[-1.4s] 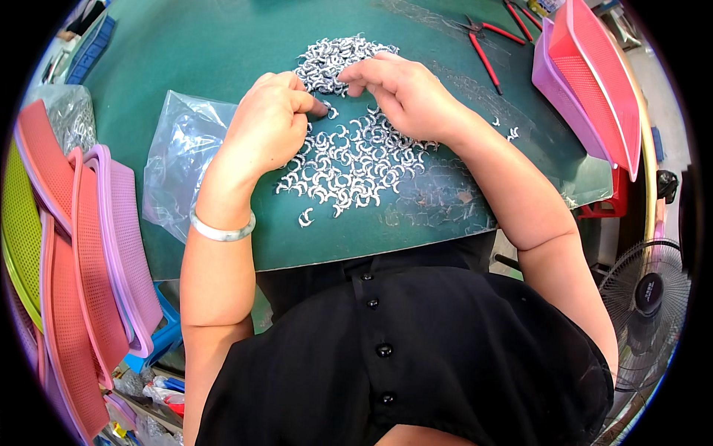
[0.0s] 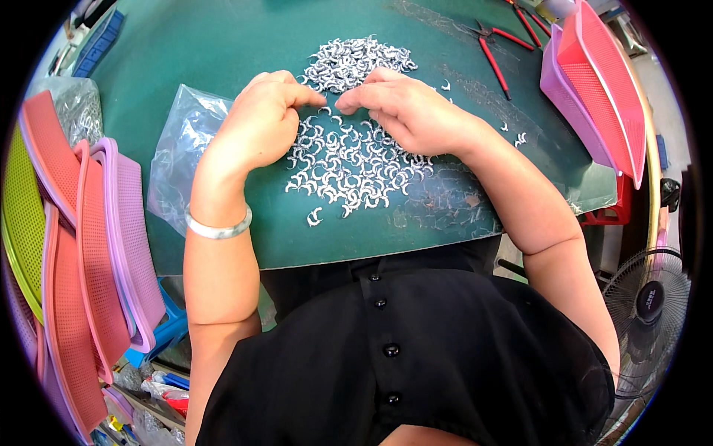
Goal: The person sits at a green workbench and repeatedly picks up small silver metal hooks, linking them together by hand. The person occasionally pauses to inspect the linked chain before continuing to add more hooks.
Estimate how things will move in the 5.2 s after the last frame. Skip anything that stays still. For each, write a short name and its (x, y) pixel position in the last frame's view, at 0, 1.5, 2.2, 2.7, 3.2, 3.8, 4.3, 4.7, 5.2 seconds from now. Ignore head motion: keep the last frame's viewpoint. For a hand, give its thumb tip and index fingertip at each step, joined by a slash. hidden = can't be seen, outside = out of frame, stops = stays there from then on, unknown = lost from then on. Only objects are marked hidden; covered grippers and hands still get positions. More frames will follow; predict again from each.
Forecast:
left hand: (282, 112)/(317, 101) (300, 105)/(330, 93) (342, 123)/(348, 115) (329, 119)/(350, 103) (315, 104)/(336, 95) (323, 122)/(347, 117) (314, 114)/(340, 104) stops
right hand: (379, 107)/(344, 105) (382, 103)/(351, 103) (396, 87)/(366, 79) (397, 83)/(367, 76) (399, 82)/(372, 76) (395, 97)/(367, 91) (393, 95)/(362, 88) stops

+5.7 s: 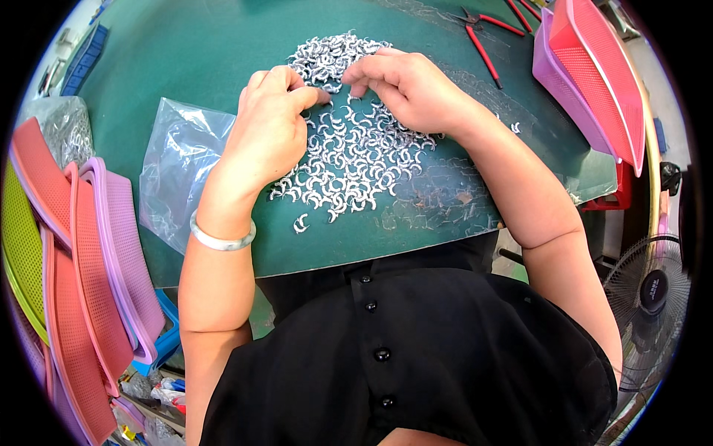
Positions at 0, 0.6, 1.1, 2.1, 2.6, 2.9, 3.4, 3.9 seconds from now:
left hand: (286, 114)/(318, 98) (288, 116)/(322, 100) (278, 109)/(314, 84) (300, 108)/(341, 86) (299, 106)/(333, 89) (321, 116)/(354, 102) (306, 111)/(341, 94) (287, 101)/(324, 79)
right hand: (376, 81)/(349, 77) (374, 81)/(340, 74) (375, 85)/(342, 79) (381, 75)/(353, 69) (384, 74)/(355, 68) (393, 79)/(364, 74) (401, 72)/(367, 65) (387, 75)/(351, 67)

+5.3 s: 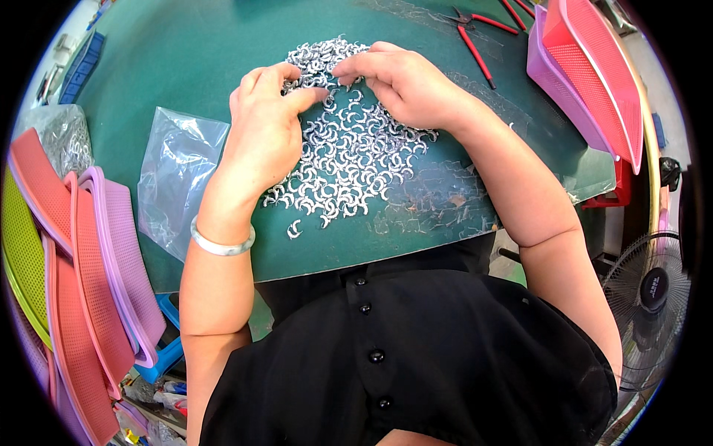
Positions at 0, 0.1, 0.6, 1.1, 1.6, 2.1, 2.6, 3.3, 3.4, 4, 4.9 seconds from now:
left hand: (282, 114)/(316, 97) (285, 112)/(315, 98) (318, 102)/(319, 91) (324, 105)/(322, 98) (305, 100)/(301, 96) (307, 112)/(312, 103) (300, 112)/(321, 103) (297, 108)/(313, 99) (299, 107)/(313, 99) (318, 107)/(316, 99) (324, 89)/(322, 83)
right hand: (374, 77)/(338, 72) (370, 84)/(334, 78) (362, 91)/(329, 83) (359, 91)/(330, 84) (355, 88)/(327, 74) (356, 93)/(325, 85) (367, 83)/(333, 77) (365, 90)/(334, 83) (364, 91)/(334, 82) (353, 91)/(336, 82) (345, 95)/(325, 61)

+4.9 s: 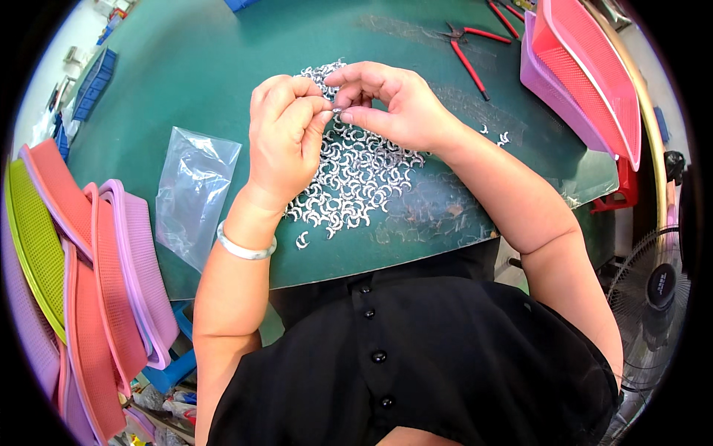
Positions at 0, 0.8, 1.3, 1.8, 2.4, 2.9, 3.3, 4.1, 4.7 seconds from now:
small silver curved hook: (336, 111) (339, 109) (339, 113) (423, 96) (504, 134) hidden hidden hidden hidden
left hand: (327, 111)/(324, 106) (327, 113)/(326, 105) (327, 113)/(328, 103) (300, 107)/(303, 96) (281, 109)/(282, 101) (283, 113)/(289, 104) (316, 139)/(306, 122) (269, 126)/(292, 114) (270, 128)/(287, 126)
right hand: (346, 116)/(326, 85) (346, 115)/(329, 79) (343, 123)/(325, 87) (432, 105)/(423, 88) (512, 129)/(509, 124) (425, 132)/(392, 118) (395, 114)/(360, 108) (347, 100)/(316, 101) (348, 102)/(318, 101)

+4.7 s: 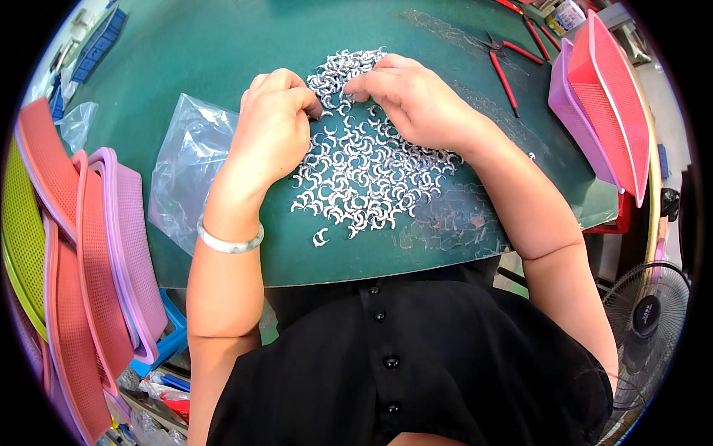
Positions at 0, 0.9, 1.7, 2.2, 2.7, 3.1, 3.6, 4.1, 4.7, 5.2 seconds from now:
left hand: (293, 109)/(312, 109) (290, 115)/(320, 108) (293, 114)/(312, 111) (296, 116)/(314, 112) (272, 104)/(284, 98) (277, 119)/(294, 115) (290, 119)/(288, 113) (268, 101)/(293, 87) (278, 108)/(290, 99) (285, 112)/(289, 100)
right hand: (384, 94)/(352, 88) (387, 91)/(354, 86) (375, 103)/(343, 99) (378, 102)/(344, 97) (372, 108)/(334, 103) (367, 108)/(333, 100) (366, 105)/(335, 95) (369, 101)/(337, 93) (376, 101)/(342, 91) (375, 103)/(343, 95)

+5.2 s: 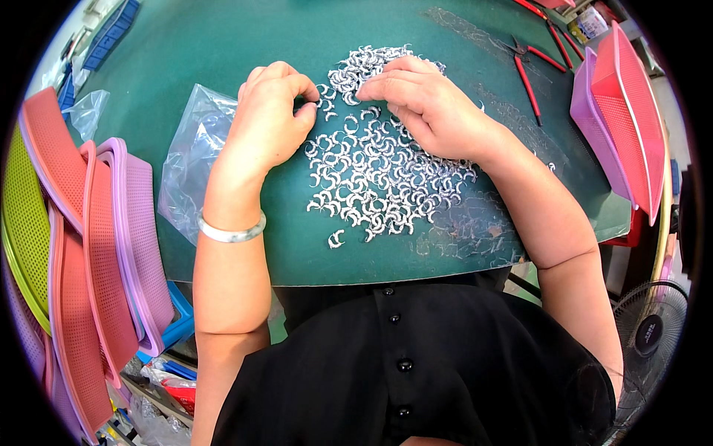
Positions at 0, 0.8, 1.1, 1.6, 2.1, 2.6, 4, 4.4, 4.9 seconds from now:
small silver curved hook: (317, 104) (315, 98) (313, 94) (346, 99) (357, 97) (362, 96) hidden hidden hidden
left hand: (304, 106)/(308, 95) (302, 98)/(303, 93) (299, 94)/(300, 92) (328, 100)/(331, 98) (341, 106)/(341, 98) (355, 112)/(350, 102) (319, 107)/(337, 92) (312, 104)/(336, 95) (306, 102)/(327, 101)
right hand: (397, 102)/(364, 93) (396, 104)/(366, 97) (397, 104)/(366, 96) (368, 109)/(348, 71) (367, 96)/(356, 63) (368, 92)/(357, 61) (397, 83)/(364, 66) (398, 92)/(360, 81) (394, 98)/(354, 88)

